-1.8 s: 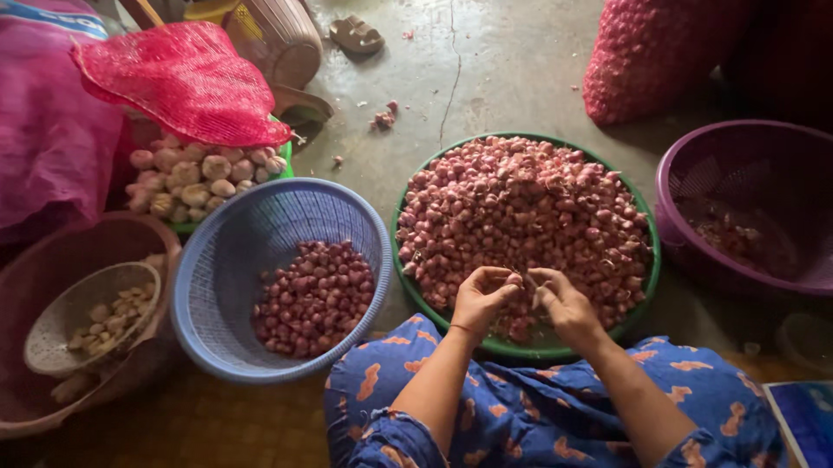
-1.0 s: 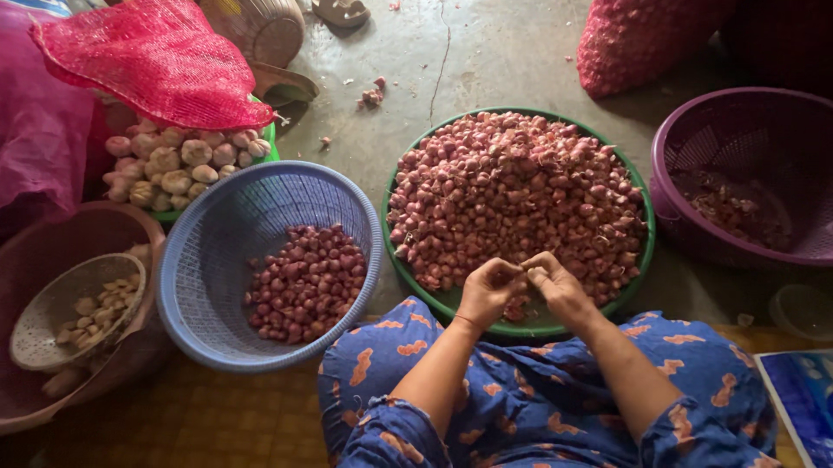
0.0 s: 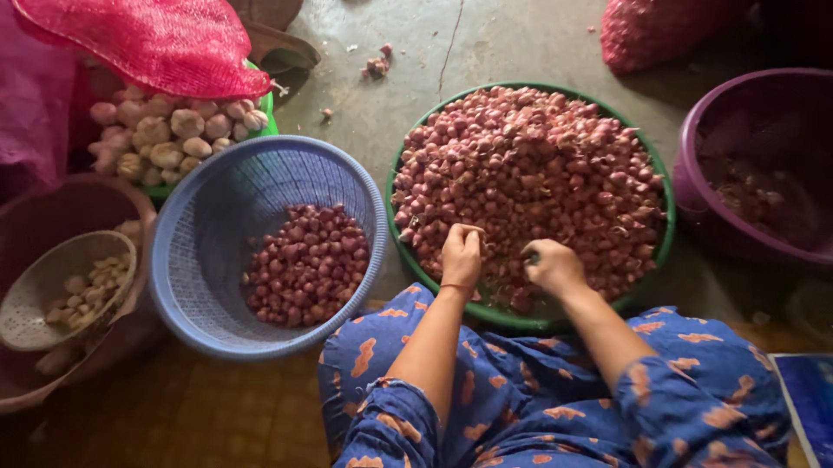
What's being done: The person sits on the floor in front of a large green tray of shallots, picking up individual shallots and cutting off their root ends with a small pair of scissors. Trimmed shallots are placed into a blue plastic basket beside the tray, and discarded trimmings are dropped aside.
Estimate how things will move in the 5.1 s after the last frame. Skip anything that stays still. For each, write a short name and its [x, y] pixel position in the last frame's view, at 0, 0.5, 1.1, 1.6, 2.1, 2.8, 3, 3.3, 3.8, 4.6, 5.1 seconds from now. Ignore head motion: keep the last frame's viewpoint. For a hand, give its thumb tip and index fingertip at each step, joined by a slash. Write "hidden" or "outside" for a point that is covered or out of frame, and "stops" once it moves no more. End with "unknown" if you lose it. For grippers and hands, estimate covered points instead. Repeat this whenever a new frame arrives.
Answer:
small green-handled cutting tool: [531, 257] [523, 257] [536, 253] [541, 251] [542, 244] [555, 243] [547, 262] [530, 261] [534, 265] [534, 266] [546, 265]
small red shallot: hidden [504, 252] [515, 249] [518, 249] [520, 252] [520, 241] [519, 245] [520, 249] [522, 254] [513, 255] [522, 253]
left hand: [478, 226]/[483, 226] [509, 243]/[508, 236] [514, 240]/[511, 242] [512, 243]/[513, 247] [517, 244]/[523, 249] [514, 241]/[518, 245] [511, 239]/[511, 244] [515, 246]/[512, 250] [522, 255]/[513, 255] [506, 239]/[513, 244] [517, 249]/[513, 246]
right hand: [520, 258]/[518, 242] [502, 256]/[496, 242] [517, 262]/[524, 241] [520, 254]/[518, 250] [522, 255]/[528, 242] [541, 242]/[535, 234] [550, 246]/[538, 230] [531, 260]/[523, 244] [526, 254]/[520, 250] [529, 260]/[518, 254] [535, 259]/[527, 248]

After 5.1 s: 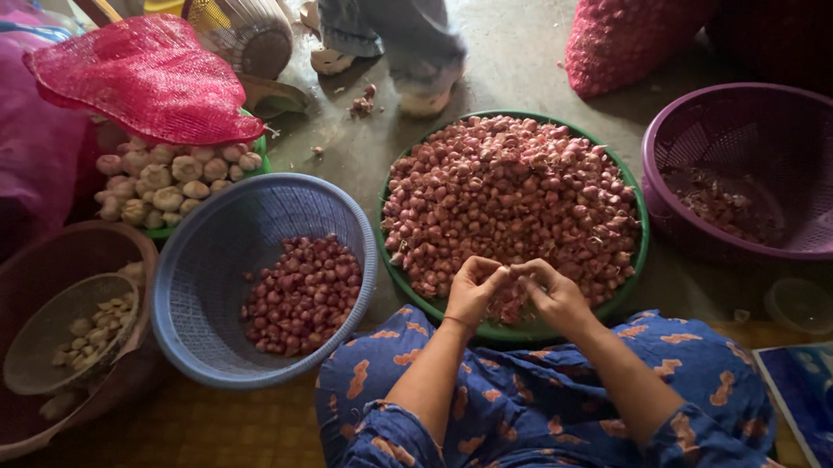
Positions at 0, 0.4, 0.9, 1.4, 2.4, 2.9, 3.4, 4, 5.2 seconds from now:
small green-handled cutting tool: [534, 282] [542, 273] [534, 271] [525, 270] [531, 271] [539, 273] [538, 268] [548, 270] [545, 277]
small red shallot: [510, 272] [513, 266] [501, 260] [497, 257] [509, 260] [510, 266] [509, 264] [518, 271] [508, 277]
left hand: [505, 268]/[501, 266] [513, 267]/[509, 262] [505, 264]/[502, 250] [502, 259]/[498, 247] [503, 267]/[505, 252] [508, 274]/[505, 254] [502, 270]/[501, 253] [511, 272]/[507, 270] [492, 260]/[501, 262]
right hand: [522, 277]/[514, 266] [520, 277]/[528, 241] [515, 270]/[523, 242] [517, 264]/[504, 252] [528, 268]/[516, 254] [536, 269]/[527, 261] [523, 265]/[522, 273] [527, 265]/[531, 246] [526, 276]/[527, 251]

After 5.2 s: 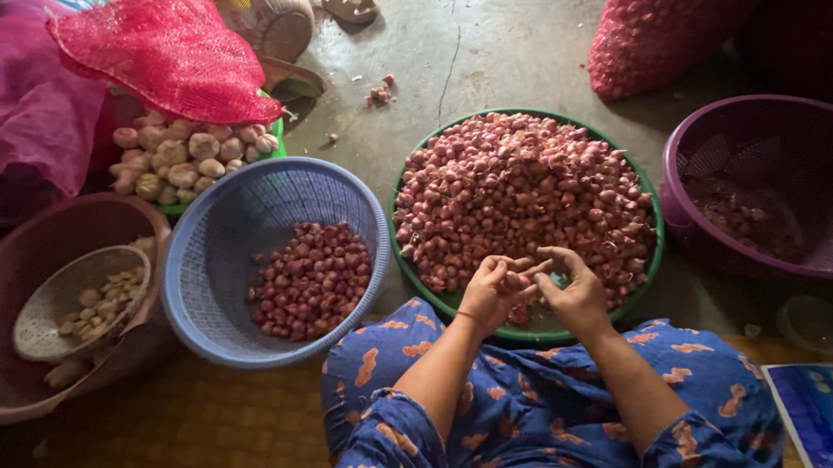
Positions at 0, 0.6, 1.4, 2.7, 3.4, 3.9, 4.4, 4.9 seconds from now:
small green-handled cutting tool: [556, 278] [567, 263] [543, 266] [533, 294] [526, 275] [527, 274] [522, 276] [540, 287]
left hand: [502, 258]/[511, 261] [494, 261]/[494, 246] [277, 228]/[300, 216] [480, 283]/[486, 281] [521, 264]/[509, 267] [505, 262]/[502, 255] [512, 268]/[508, 263] [500, 261]/[497, 256]
right hand: [536, 276]/[539, 251] [547, 271]/[548, 252] [524, 273]/[521, 259] [513, 294]/[521, 276] [498, 269]/[502, 263] [523, 261]/[512, 245] [513, 267]/[503, 264] [534, 261]/[530, 250]

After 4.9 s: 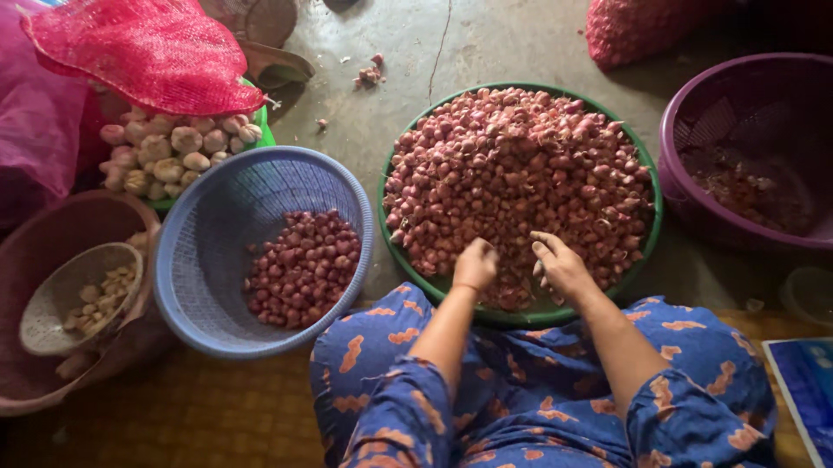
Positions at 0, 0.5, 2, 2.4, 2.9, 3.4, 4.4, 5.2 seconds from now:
small green-handled cutting tool: [539, 266] [539, 256] [529, 255] [533, 266] [549, 261] [531, 264] [522, 258] [517, 258]
left hand: [499, 241]/[496, 236] [527, 252]/[521, 246] [533, 254]/[527, 251] [420, 222]/[412, 214] [474, 248]/[475, 254] [476, 251]/[474, 253] [508, 245]/[505, 236] [516, 250]/[508, 248]
right hand: [532, 240]/[528, 229] [507, 249]/[508, 240] [526, 245]/[520, 247] [521, 243]/[512, 235] [522, 261]/[520, 246] [507, 263]/[506, 252] [511, 249]/[498, 238] [512, 256]/[502, 245]

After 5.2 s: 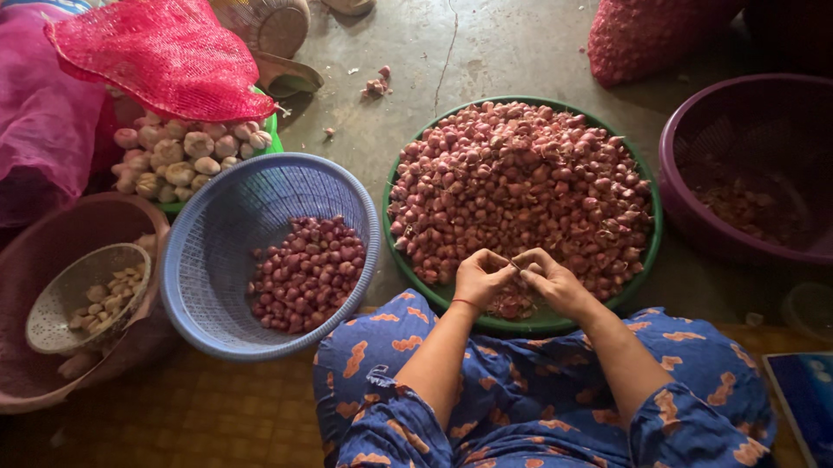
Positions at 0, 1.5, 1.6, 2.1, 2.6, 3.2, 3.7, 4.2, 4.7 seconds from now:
small green-handled cutting tool: [519, 269] [538, 271] [532, 272] [528, 269] [542, 267] [534, 267] [537, 266] [534, 268] [538, 260]
left hand: [519, 261]/[510, 259] [526, 266]/[525, 259] [524, 264]/[521, 256] [523, 266]/[519, 261] [527, 262]/[523, 251] [523, 259]/[525, 250] [515, 254]/[517, 244] [512, 255]/[509, 239] [513, 254]/[517, 245]
right hand: [515, 267]/[505, 256] [537, 262]/[525, 251] [532, 264]/[521, 251] [523, 261]/[515, 258] [525, 263]/[522, 257] [526, 260]/[515, 249] [532, 255]/[522, 247] [528, 258]/[516, 249] [536, 254]/[527, 243]

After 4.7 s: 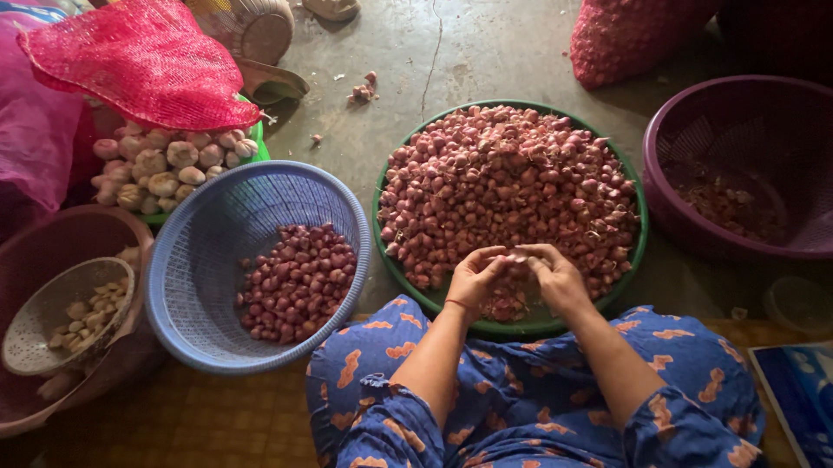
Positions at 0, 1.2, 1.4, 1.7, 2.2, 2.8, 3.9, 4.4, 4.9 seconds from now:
small red shallot: hidden [506, 252] [511, 254] [507, 254] [516, 254] [525, 264] [516, 255] stops
left hand: [503, 256]/[506, 247] [513, 245]/[511, 241] [515, 249]/[521, 248] [504, 242]/[517, 244] [512, 255]/[511, 243] [529, 268]/[526, 261] [508, 256]/[506, 250] [511, 252]/[507, 248] [512, 258]/[517, 250]
right hand: [525, 255]/[516, 245] [505, 258]/[507, 245] [512, 260]/[513, 255] [524, 259]/[524, 241] [537, 266]/[528, 248] [530, 261]/[523, 252] [527, 260]/[516, 249] [523, 265]/[512, 254] [533, 259]/[524, 246]

